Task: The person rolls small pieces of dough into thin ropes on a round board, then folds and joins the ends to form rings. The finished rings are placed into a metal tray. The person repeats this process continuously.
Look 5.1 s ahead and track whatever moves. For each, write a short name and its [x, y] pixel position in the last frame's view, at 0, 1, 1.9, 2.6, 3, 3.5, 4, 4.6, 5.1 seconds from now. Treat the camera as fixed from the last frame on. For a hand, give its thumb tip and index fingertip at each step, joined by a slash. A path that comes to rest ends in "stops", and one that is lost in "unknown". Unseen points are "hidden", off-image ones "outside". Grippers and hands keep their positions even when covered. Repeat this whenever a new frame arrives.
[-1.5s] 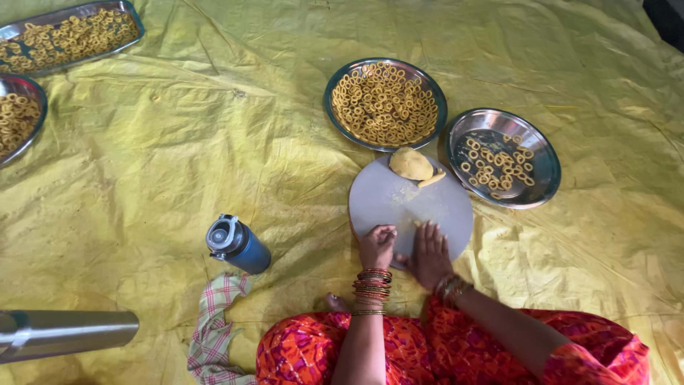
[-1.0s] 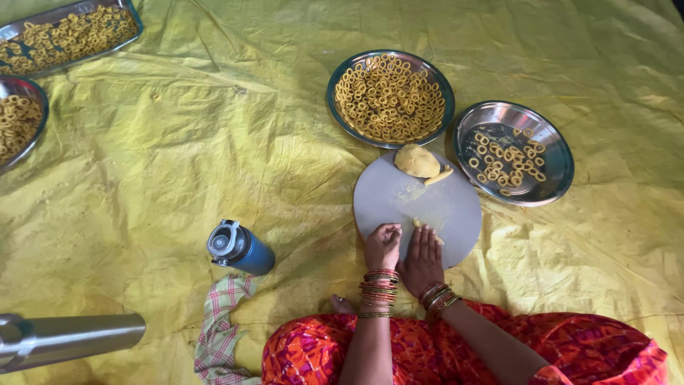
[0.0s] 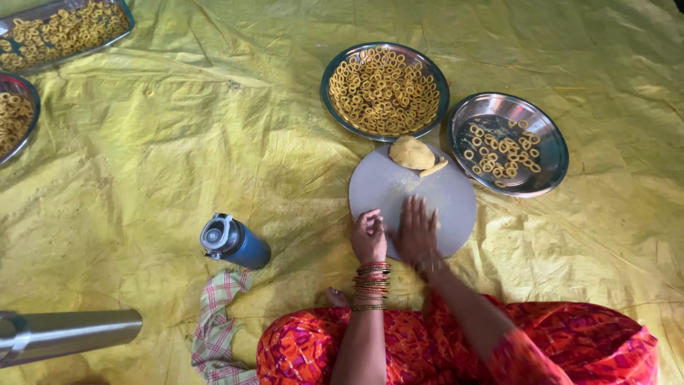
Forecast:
long thin yellow dough rope: hidden [411, 233] [418, 209] [427, 204] [421, 217] [420, 216] [419, 215] [420, 218] [416, 211]
left hand: [378, 217]/[378, 211] [376, 216]/[376, 211] [376, 217]/[375, 211] [378, 217]/[377, 211] [378, 218]/[376, 212] [373, 216]/[373, 210] [368, 213]/[365, 207] [362, 215]/[359, 208] [355, 216]/[354, 209]
right hand: [387, 229]/[410, 197] [401, 264]/[392, 227] [403, 216]/[432, 194] [416, 207]/[447, 189] [388, 245]/[413, 215] [383, 227]/[411, 201] [386, 230]/[409, 202] [376, 224]/[392, 194] [370, 213]/[387, 185]

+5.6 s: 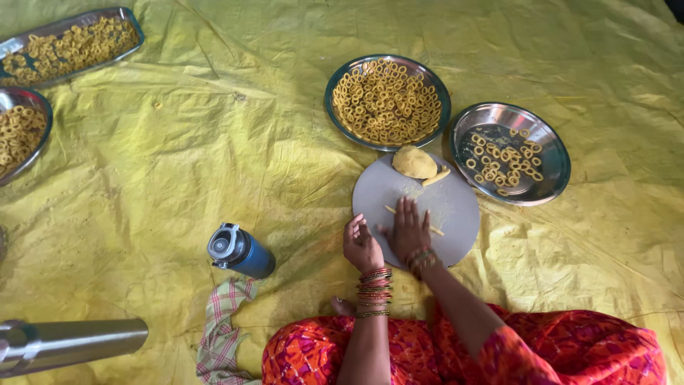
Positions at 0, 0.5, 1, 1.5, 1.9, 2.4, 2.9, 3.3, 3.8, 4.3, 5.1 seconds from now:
long thin yellow dough rope: [414, 220] [408, 238] [416, 224] [420, 213] [427, 207] [424, 215] [423, 225] [434, 212] [435, 202] [435, 196] [422, 219]
right hand: [382, 227]/[403, 198] [392, 268]/[403, 234] [390, 252]/[417, 221] [399, 231]/[430, 205] [412, 212]/[442, 192] [406, 233]/[436, 206] [411, 249]/[444, 229] [420, 229]/[456, 212] [421, 216]/[456, 198] [420, 207]/[453, 187] [401, 234]/[431, 209]

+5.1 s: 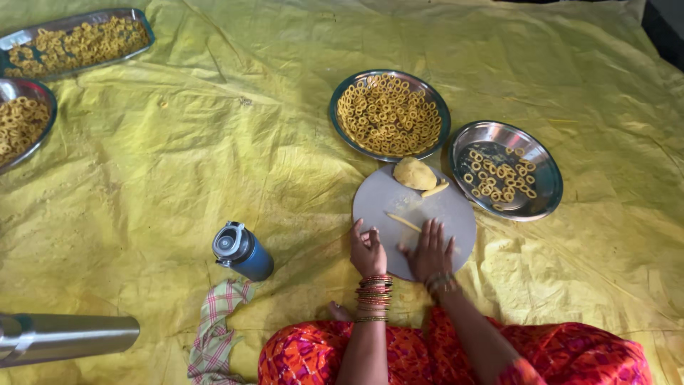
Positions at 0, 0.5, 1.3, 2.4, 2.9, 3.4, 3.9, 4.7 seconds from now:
long thin yellow dough rope: [421, 230] [422, 229] [418, 239] [417, 241] [418, 242] [415, 246] [412, 245] [419, 240]
left hand: [374, 228]/[360, 221] [373, 229]/[360, 220] [357, 227]/[354, 219] stops
right hand: [400, 244]/[430, 220] [392, 229]/[420, 207] [392, 256]/[409, 224] [368, 233]/[386, 204] [370, 239]/[382, 210] [375, 257]/[382, 226] [371, 254]/[375, 223] [374, 241]/[394, 210]

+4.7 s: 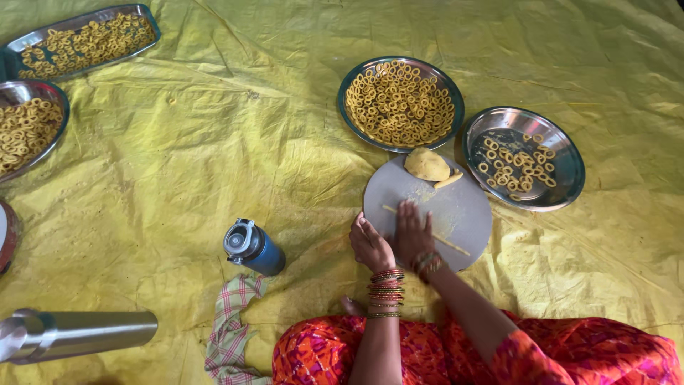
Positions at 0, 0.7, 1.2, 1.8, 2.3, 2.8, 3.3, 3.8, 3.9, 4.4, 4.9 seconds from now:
long thin yellow dough rope: [430, 231] [433, 219] [419, 247] [428, 239] [440, 223] [435, 237] [435, 241] [436, 224] [436, 235] [437, 216] [433, 217]
right hand: [383, 233]/[403, 201] [396, 207]/[428, 186] [418, 276]/[423, 243] [464, 240]/[464, 237] [385, 238]/[396, 203] [381, 265]/[390, 229] [377, 278]/[380, 244] [384, 238]/[403, 206] [386, 250]/[399, 216] [388, 221]/[411, 191] [388, 231]/[409, 200]

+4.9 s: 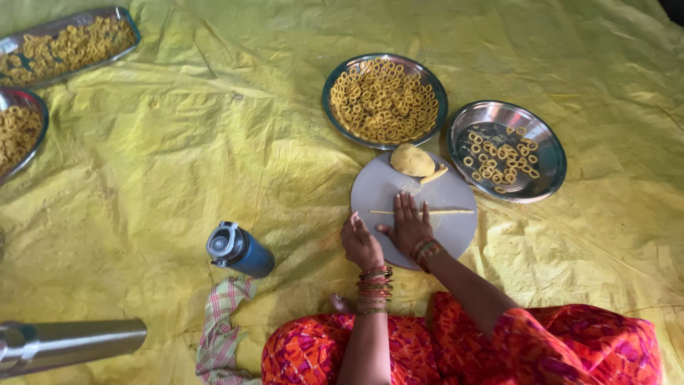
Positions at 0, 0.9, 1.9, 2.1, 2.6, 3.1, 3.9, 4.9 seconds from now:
long thin yellow dough rope: [423, 212] [426, 219] [428, 238] [425, 217] [424, 229] [426, 232] [417, 240] [419, 216]
left hand: [357, 219]/[355, 213] [356, 218]/[354, 213] [360, 217]/[358, 212] [359, 217]/[357, 212] [359, 216]/[355, 211] [357, 217]/[354, 212] [330, 230]/[333, 218] [341, 225]/[333, 217]
right hand: [379, 226]/[399, 195] [390, 229]/[414, 197] [400, 270]/[416, 230] [390, 226]/[411, 194] [391, 260]/[398, 222] [393, 272]/[404, 232] [379, 268]/[384, 233] [363, 259]/[363, 224]

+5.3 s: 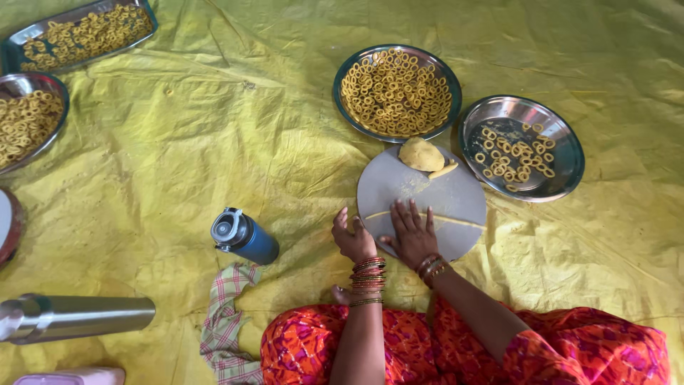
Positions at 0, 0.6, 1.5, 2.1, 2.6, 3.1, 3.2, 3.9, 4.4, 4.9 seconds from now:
left hand: [354, 218]/[344, 209] [356, 220]/[347, 210] [357, 232]/[356, 219] [369, 225]/[366, 222] [358, 209]/[354, 205] [368, 220]/[364, 212] [374, 222]/[369, 210] [371, 223]/[365, 211] [376, 227]/[371, 215] [378, 225]/[369, 215]
right hand: [381, 237]/[394, 204] [374, 233]/[388, 200] [380, 230]/[383, 202] [387, 229]/[385, 209] [381, 225]/[380, 217] [386, 221]/[381, 216] [388, 219]/[383, 213] [398, 213]/[390, 206] [385, 223]/[385, 216] [396, 215]/[391, 199]

